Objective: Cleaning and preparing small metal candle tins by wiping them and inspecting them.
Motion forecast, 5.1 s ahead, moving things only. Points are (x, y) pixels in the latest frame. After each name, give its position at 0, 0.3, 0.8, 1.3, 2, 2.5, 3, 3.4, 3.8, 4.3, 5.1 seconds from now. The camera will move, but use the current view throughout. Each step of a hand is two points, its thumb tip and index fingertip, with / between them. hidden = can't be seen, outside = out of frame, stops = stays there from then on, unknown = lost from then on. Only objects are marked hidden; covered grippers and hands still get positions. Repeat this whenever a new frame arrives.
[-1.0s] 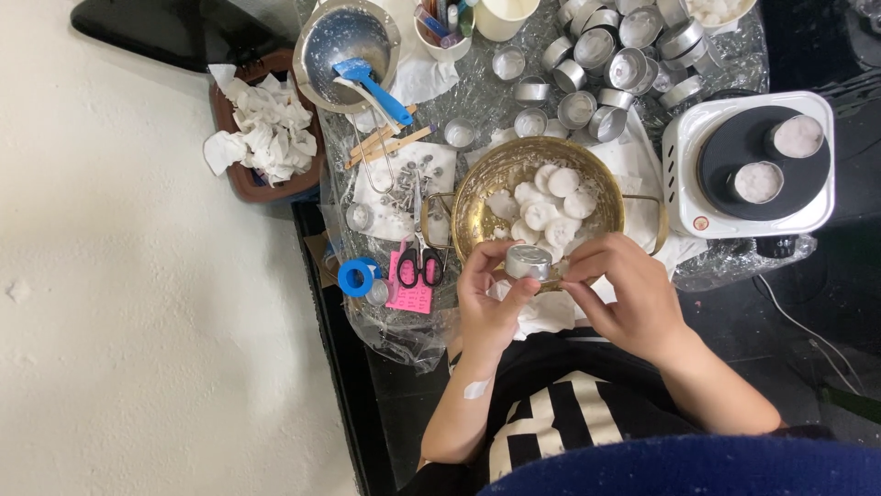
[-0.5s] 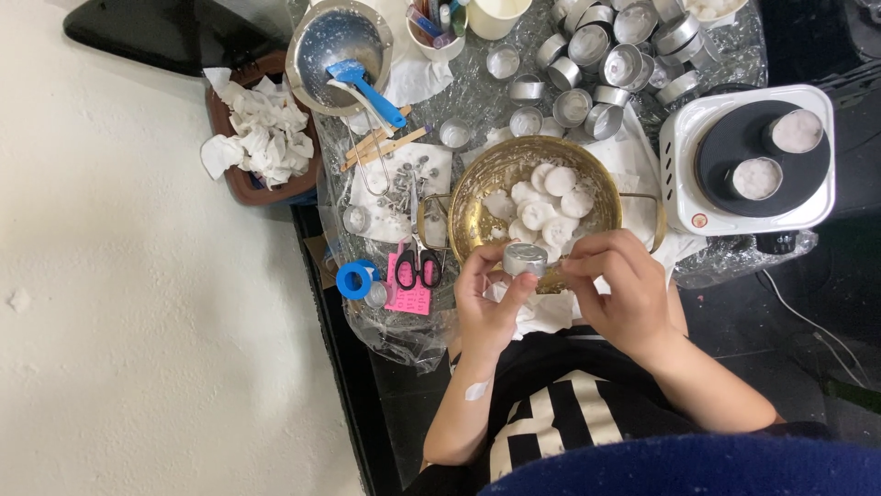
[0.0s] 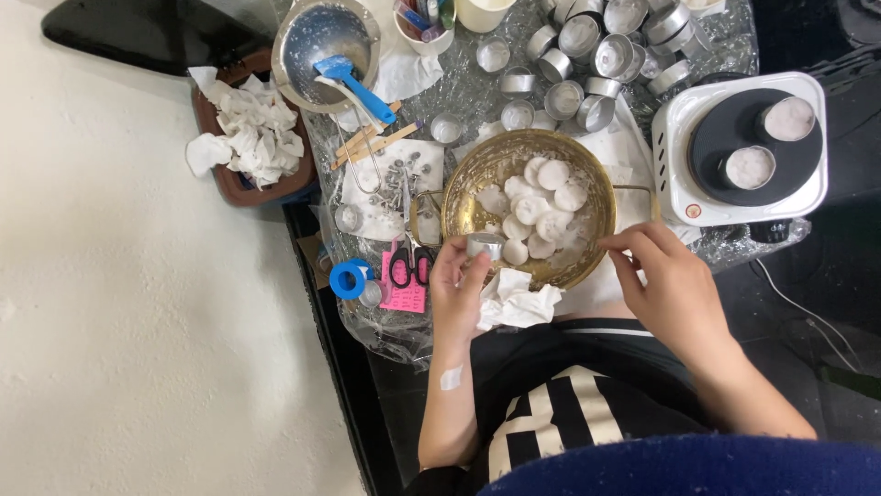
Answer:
small metal candle tin: (483, 247) (483, 245) (485, 246) (508, 257) (533, 305) (539, 302) (544, 299) (547, 297) (537, 284) (494, 274) (427, 258)
crumpled white tissue: (518, 300) (518, 300) (518, 300) (518, 300) (568, 245) (552, 280) (544, 259) (546, 270) (561, 270) (545, 283) (596, 288)
thin metal pick tool: (600, 245) (621, 245) (619, 244) (618, 246) hidden hidden hidden hidden (640, 280) (631, 303) (707, 324)
left hand: (487, 254)/(482, 245) (486, 252)/(483, 243) (487, 252)/(484, 241) (522, 280)/(497, 235) (551, 326)/(520, 276) (542, 316)/(543, 299) (548, 295)/(549, 273) (535, 297)/(550, 286) (539, 306)/(535, 264) (556, 317)/(550, 287) (445, 267)/(416, 237)
right hand: (610, 259)/(603, 245) (630, 263)/(620, 253) (638, 263)/(627, 251) (644, 259)/(636, 248) (621, 291)/(660, 290) (555, 334)/(595, 334) (572, 297)/(608, 320) (570, 314)/(610, 312) (580, 287)/(625, 291) (574, 310)/(612, 309) (629, 284)/(664, 311)

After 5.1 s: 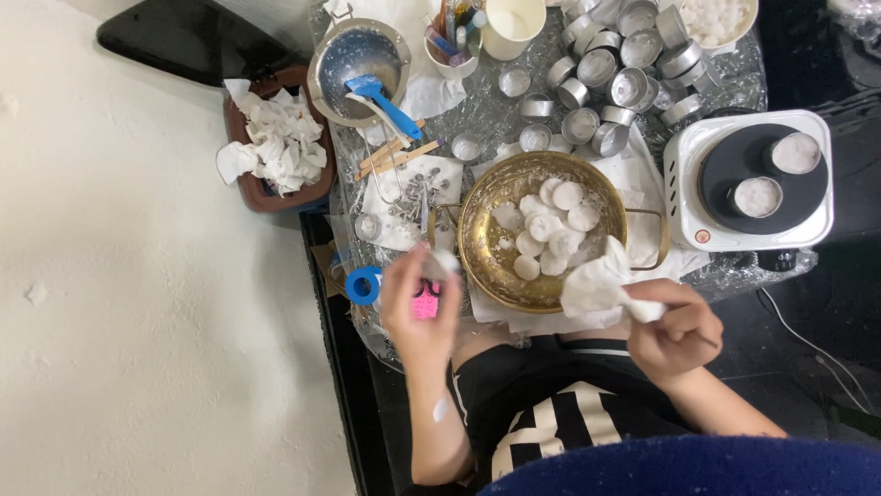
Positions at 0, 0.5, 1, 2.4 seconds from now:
small metal candle tin: (438, 266) (406, 243) (406, 243) hidden
crumpled white tissue: (600, 287) (605, 304) (468, 285) (410, 154)
left hand: (454, 276)/(428, 246) (445, 272)/(404, 245) (448, 303)/(451, 286) (472, 210)/(454, 176)
right hand: (631, 300)/(665, 327) (637, 303)/(669, 325) (575, 315)/(607, 318) (702, 258)/(695, 248)

